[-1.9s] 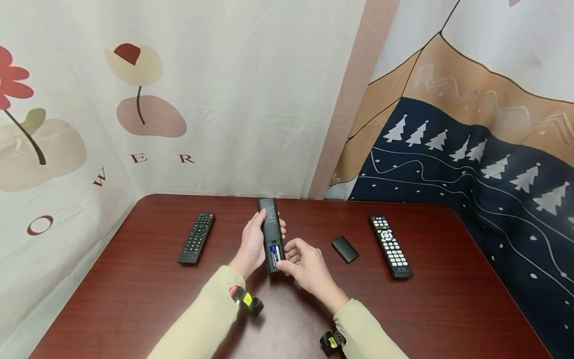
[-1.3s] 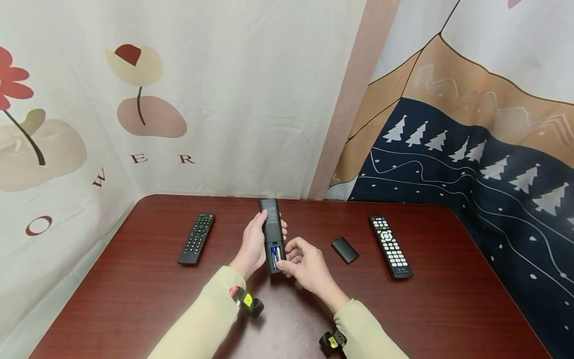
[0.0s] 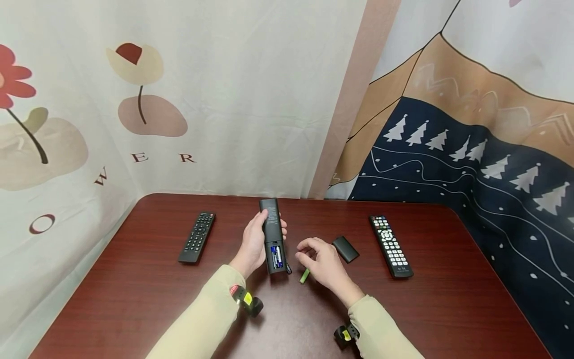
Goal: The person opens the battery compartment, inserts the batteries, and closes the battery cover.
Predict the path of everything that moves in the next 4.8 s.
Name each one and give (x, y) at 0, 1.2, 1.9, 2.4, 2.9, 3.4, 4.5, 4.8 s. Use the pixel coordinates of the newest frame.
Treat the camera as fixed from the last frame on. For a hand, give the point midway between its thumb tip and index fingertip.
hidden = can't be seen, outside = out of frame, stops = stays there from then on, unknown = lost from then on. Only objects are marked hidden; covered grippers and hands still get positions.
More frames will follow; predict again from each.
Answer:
wide black battery cover: (346, 249) hidden (341, 247) (343, 247) (340, 247) (338, 248) (316, 250) (309, 252)
right hand: (290, 254) (316, 248) (329, 247) (334, 249) (336, 250) (332, 250) (309, 252) (301, 253)

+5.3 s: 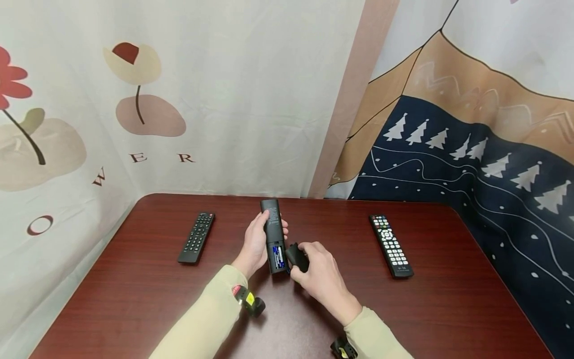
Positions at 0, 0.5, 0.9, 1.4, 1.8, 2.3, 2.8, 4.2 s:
wide black battery cover: (298, 257) (288, 260) (282, 261) (282, 259) (283, 257) stops
right hand: (289, 259) (278, 261) (275, 262) (274, 259) (274, 257) (270, 260) (269, 258) (271, 255)

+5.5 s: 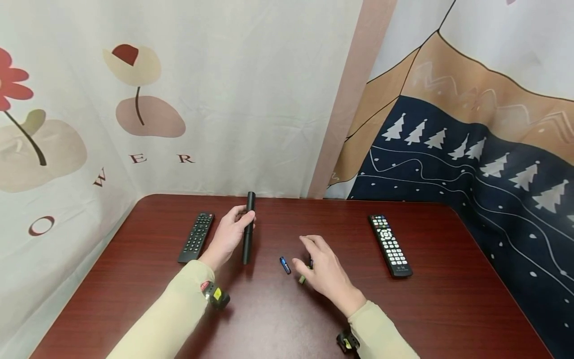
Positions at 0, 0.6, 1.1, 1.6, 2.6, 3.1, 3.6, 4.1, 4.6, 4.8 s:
black remote with small dark buttons: (248, 228) (242, 231) (235, 232) (232, 234) (228, 238) (225, 239) stops
left hand: (244, 210) (237, 213) (232, 215) (227, 219) (221, 223) (218, 225) (217, 224) (217, 223) (229, 223) (234, 223)
right hand: (290, 249) (299, 247) (306, 246) (314, 245) (341, 239) (355, 234) (370, 233) (376, 237) (378, 239) (379, 241)

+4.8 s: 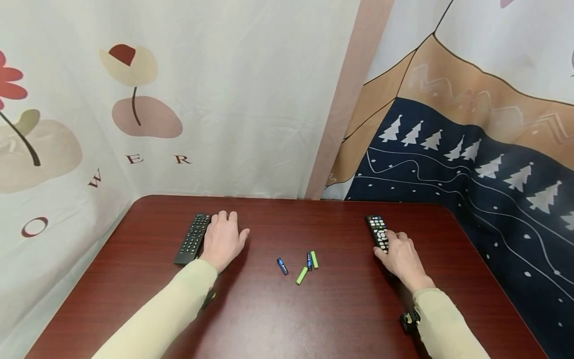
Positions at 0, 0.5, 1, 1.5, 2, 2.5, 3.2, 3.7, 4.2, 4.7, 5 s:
black remote with white buttons: (386, 244) (384, 244) (381, 244) (372, 240) (362, 237) (351, 237) (341, 237) (333, 237) (326, 236) (323, 237) (321, 237)
left hand: (231, 224) (242, 228) (249, 232) (259, 231) (269, 231) (274, 233) (281, 238) (292, 241) (307, 247) (318, 255) (319, 256)
right hand: (376, 241) (377, 242) (376, 240) (365, 236) (356, 233) (344, 233) (332, 233) (327, 233) (320, 231) (316, 233) (315, 230)

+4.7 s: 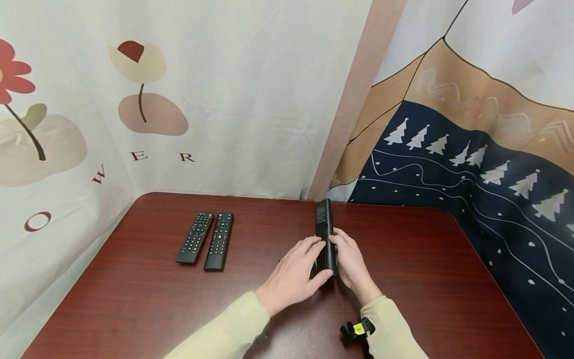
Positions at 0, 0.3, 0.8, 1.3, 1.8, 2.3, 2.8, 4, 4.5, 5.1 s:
narrow black battery cover: (326, 256) (325, 256) (325, 257) (322, 258) (320, 258) (316, 258) (312, 255) (283, 252) (276, 253) (270, 257)
left hand: (321, 257) (322, 258) (323, 260) (320, 263) (317, 262) (310, 249) (302, 247) (275, 241) (268, 242) (263, 245)

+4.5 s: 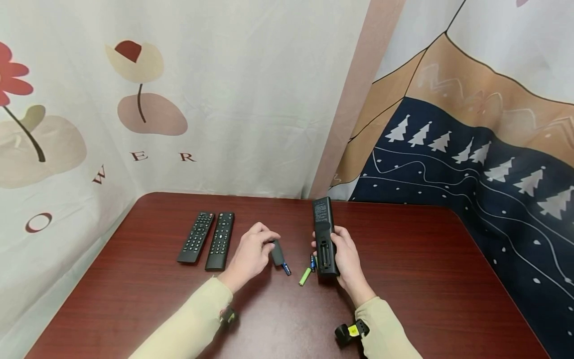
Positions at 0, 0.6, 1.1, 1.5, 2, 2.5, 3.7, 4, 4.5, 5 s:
blue battery: (286, 267) (286, 267) (286, 267) (286, 267) (286, 267) (286, 267) (288, 262) (293, 259) (302, 256) (310, 255)
left hand: (269, 242) (264, 245) (262, 248) (262, 249) (269, 253) (277, 262) (285, 268) (290, 263) (299, 258) (307, 257)

